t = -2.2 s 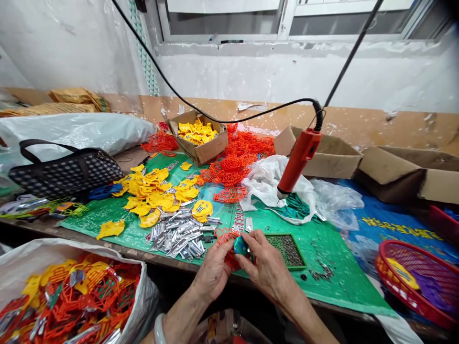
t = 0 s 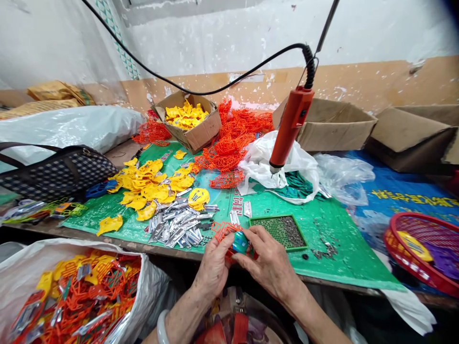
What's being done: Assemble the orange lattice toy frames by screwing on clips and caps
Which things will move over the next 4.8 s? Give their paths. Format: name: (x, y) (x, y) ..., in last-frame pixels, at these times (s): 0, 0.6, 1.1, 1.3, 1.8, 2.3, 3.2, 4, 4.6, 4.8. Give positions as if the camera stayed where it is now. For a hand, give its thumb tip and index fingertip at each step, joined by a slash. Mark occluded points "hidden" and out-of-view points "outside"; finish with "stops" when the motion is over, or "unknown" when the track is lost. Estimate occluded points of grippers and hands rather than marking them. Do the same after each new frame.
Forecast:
orange lattice toy frame: (229, 238) (232, 243) (229, 241) (227, 241) (227, 241) (233, 259) (238, 261) (238, 262) (241, 260) (241, 259)
teal plastic cap: (240, 242) (248, 244) (241, 245) (239, 246) (236, 248) (235, 255) (242, 260) stops
orange electric screwdriver: (290, 127) (290, 127) (290, 127) (290, 127) (290, 127) (290, 127) (302, 183) (298, 188) (317, 183) (303, 194)
left hand: (236, 232)/(238, 228) (233, 231)/(237, 229) (234, 236)/(237, 233) (233, 237)/(236, 233) (235, 242)/(237, 235) (241, 253)/(238, 245) (246, 258)/(247, 247) stops
right hand: (238, 252)/(237, 234) (242, 253)/(245, 236) (237, 254)/(236, 235) (236, 255)/(236, 236) (235, 253)/(235, 239) (315, 188)/(332, 173) (274, 195)/(280, 191) (272, 198)/(279, 192) (285, 199)/(289, 194) (286, 213)/(293, 181)

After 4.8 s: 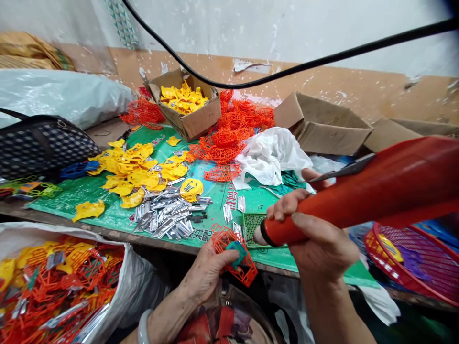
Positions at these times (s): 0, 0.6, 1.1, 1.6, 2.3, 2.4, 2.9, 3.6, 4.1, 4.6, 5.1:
orange electric screwdriver: (362, 194) (319, 209) (318, 218) (331, 231) (330, 187) (324, 187) (320, 187) (318, 187) (362, 188) (352, 208) (352, 207)
left hand: (241, 252)/(240, 243) (242, 255)/(239, 245) (241, 256)/(238, 248) (242, 259)/(240, 249) (241, 249)/(241, 236) (242, 247)/(239, 237) (240, 245)/(236, 237) (239, 244)/(236, 236) (238, 245)/(236, 234) (239, 247)/(237, 236) (240, 247)/(238, 238)
right hand: (294, 212)/(304, 178) (270, 231)/(289, 200) (263, 237)/(283, 198) (260, 240)/(273, 217) (284, 195)/(290, 196) (281, 196)/(286, 196) (279, 196)/(284, 198) (278, 197)/(284, 197) (296, 203)/(308, 185) (286, 230)/(305, 191) (284, 227)/(302, 192)

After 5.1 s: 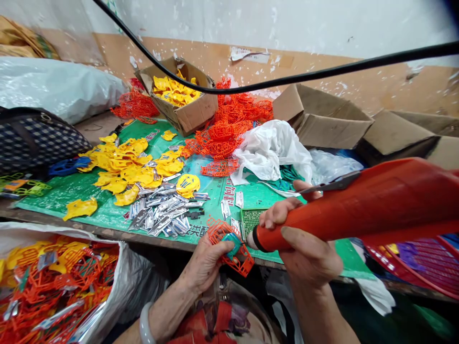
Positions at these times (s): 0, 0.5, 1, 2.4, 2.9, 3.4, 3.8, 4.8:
orange lattice toy frame: (230, 247) (234, 254) (238, 259) (235, 254) stops
orange electric screwdriver: (362, 206) (369, 203) (373, 208) (368, 212) (369, 216) (368, 222) stops
left hand: (236, 243)/(234, 235) (236, 243)/(234, 235) (234, 245)/(232, 236) (234, 243)/(231, 235) (238, 246)/(233, 238) (238, 252)/(235, 245) stops
right hand: (282, 225)/(301, 188) (295, 226)/(314, 184) (315, 226)/(323, 181) (312, 231)/(320, 193) (308, 237)/(318, 197) (299, 246)/(304, 197) (305, 244)/(315, 196) (294, 242)/(307, 196)

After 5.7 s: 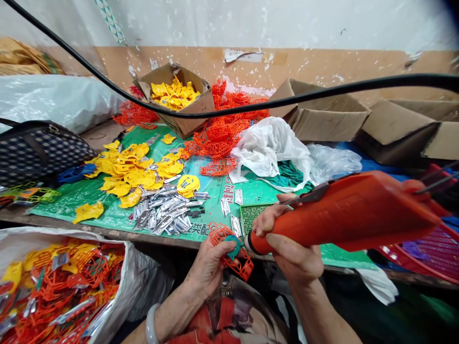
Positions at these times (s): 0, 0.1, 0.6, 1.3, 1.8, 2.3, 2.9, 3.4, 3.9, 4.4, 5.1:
orange electric screwdriver: (341, 214) (341, 214) (348, 174) (325, 183) (321, 184) (343, 180) (319, 206) (316, 211) (320, 222) (341, 203) (301, 177)
left hand: (237, 242)/(233, 236) (238, 241)/(233, 235) (235, 237)/(233, 231) (236, 239)/(233, 233) (236, 237)/(232, 230) (234, 235)/(230, 229) (236, 236)/(235, 231) (237, 236)/(236, 230) (238, 234)/(237, 225) (234, 231)/(238, 227) (221, 239)/(229, 235)
right hand: (267, 232)/(273, 212) (269, 232)/(276, 210) (292, 189)/(302, 184) (283, 193)/(290, 193) (279, 195)/(288, 194) (291, 191)/(303, 187) (270, 229)/(284, 195) (260, 232)/(274, 199) (252, 236)/(257, 224) (267, 220)/(284, 188) (264, 185)/(276, 180)

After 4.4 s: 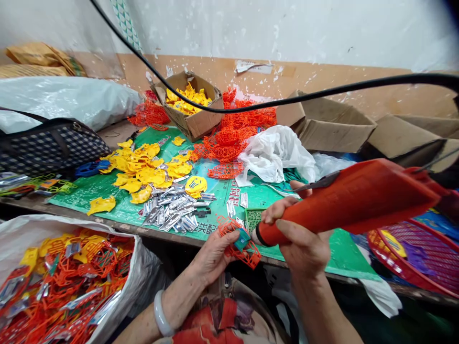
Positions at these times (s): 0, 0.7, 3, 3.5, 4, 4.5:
orange lattice toy frame: (239, 244) (232, 249) hidden (231, 263) (228, 262) (215, 261)
teal plastic cap: (242, 239) (236, 248) hidden (233, 258) (227, 259) (224, 269)
orange electric screwdriver: (348, 202) (309, 182) (310, 133) stops
silver clip: hidden hidden (316, 227) (315, 231) (286, 238) (235, 251)
left hand: (240, 231)/(244, 228) (228, 237)/(236, 234) unknown
right hand: (277, 219)/(294, 191) (273, 188)/(283, 185) (319, 210)/(321, 204) (308, 217)/(310, 215) unknown

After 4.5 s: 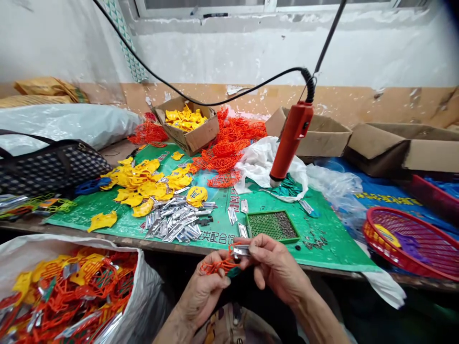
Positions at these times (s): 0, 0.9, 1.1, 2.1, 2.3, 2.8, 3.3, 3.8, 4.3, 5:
orange lattice toy frame: (222, 264) (246, 249) (248, 247) (252, 251) (252, 251) (250, 252) (249, 259) (249, 260) (252, 259) (248, 278)
teal plastic cap: (232, 271) (246, 254) (249, 250) (252, 249) (253, 249) (251, 251) (247, 256) (248, 257) (251, 257) (242, 285)
silver clip: (242, 250) (246, 269) (249, 270) (255, 279) (256, 279) (252, 279) (249, 284) (247, 281) (251, 281) (247, 305)
left hand: (229, 283)/(222, 274) (244, 273)/(252, 259) (246, 279)/(248, 261) (247, 282)/(254, 272) (247, 282)/(255, 272) (247, 282)/(256, 274) (233, 276)/(242, 255) (230, 278)/(246, 263) (238, 286)/(249, 271) (235, 303)/(242, 319)
right hand: (252, 248)/(255, 253) (252, 275)/(249, 274) (258, 275)/(254, 273) (264, 281)/(258, 272) (265, 280)/(257, 270) (263, 278)/(255, 269) (261, 288)/(254, 275) (260, 288)/(254, 278) (262, 286)/(256, 278) (256, 303)/(252, 306)

